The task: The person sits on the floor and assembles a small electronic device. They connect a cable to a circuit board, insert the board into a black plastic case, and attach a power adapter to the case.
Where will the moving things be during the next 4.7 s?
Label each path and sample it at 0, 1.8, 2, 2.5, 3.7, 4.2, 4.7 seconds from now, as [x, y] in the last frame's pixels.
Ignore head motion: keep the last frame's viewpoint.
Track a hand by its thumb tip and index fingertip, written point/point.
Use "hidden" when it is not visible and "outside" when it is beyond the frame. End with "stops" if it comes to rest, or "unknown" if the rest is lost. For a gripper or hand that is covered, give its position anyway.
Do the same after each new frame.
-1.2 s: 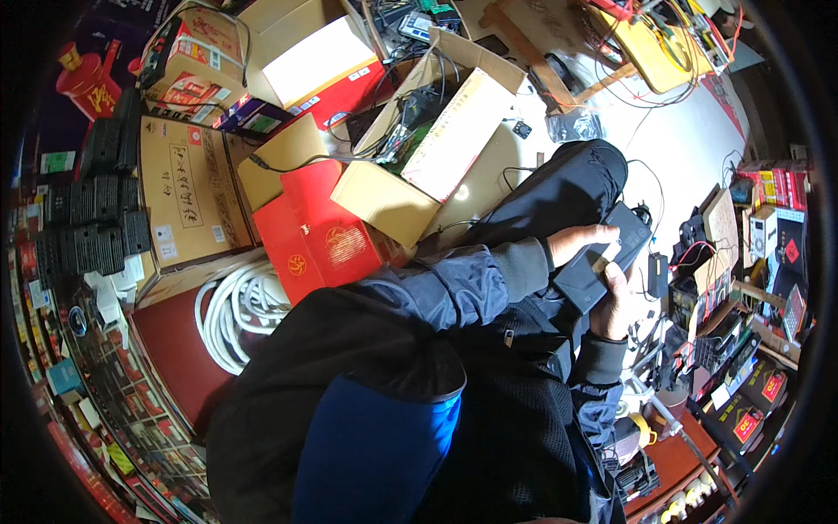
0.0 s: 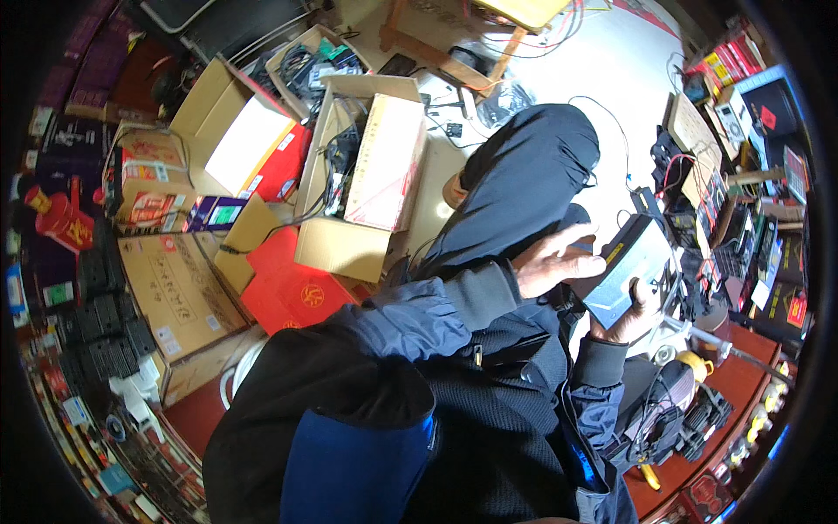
black power adapter with cable: [626, 271] [651, 133] [656, 114] hidden hidden hidden hidden
left hand: [595, 263]/[595, 232] [558, 116]/[570, 149] [555, 133]/[568, 170] unknown
right hand: [637, 286]/[634, 254] [667, 127]/[654, 132] [673, 107]/[652, 113] unknown

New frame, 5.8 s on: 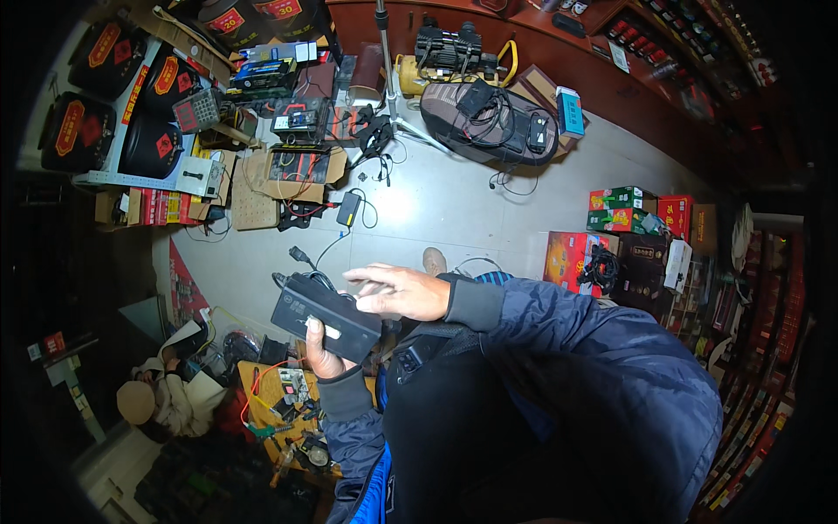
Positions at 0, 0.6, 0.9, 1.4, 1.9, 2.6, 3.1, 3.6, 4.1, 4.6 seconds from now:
black power adapter with cable: [327, 321] [334, 294] [338, 293] [337, 293] [348, 319] [353, 327] [356, 334] [345, 358] [337, 380] [347, 368]
left hand: [307, 321]/[325, 293] [309, 314]/[311, 280] [321, 315]/[318, 278] [314, 311]/[317, 285] [302, 327]/[326, 299] [333, 350]/[333, 337] [335, 362]/[335, 352] [324, 374]/[337, 337] [335, 397]/[328, 343] [349, 385]/[334, 344]
right hand: [362, 309]/[350, 280] [358, 324]/[331, 252] [362, 330]/[332, 255] [370, 338]/[344, 261] [367, 342]/[350, 302] [377, 337]/[350, 329] [387, 330]/[361, 341] [384, 402]/[348, 332] [388, 412]/[331, 360] [370, 370]/[346, 341]

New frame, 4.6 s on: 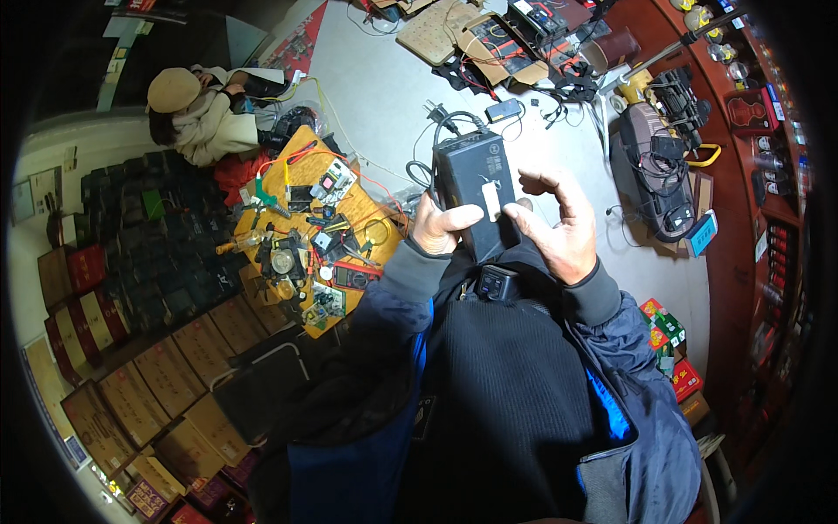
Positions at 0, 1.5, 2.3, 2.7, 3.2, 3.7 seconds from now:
black power adapter with cable: [479, 195] [509, 187] [507, 152] [513, 146] [449, 117] [321, 133]
left hand: [473, 210]/[483, 167] [513, 205]/[519, 175] [494, 154]/[513, 139] [507, 150]/[515, 132] [434, 120]/[452, 108] [302, 144]/[332, 109]
right hand: [511, 215]/[523, 171] [543, 163]/[520, 155] [551, 194]/[515, 168] [551, 172]/[510, 170] [474, 152]/[455, 156] [339, 140]/[332, 138]

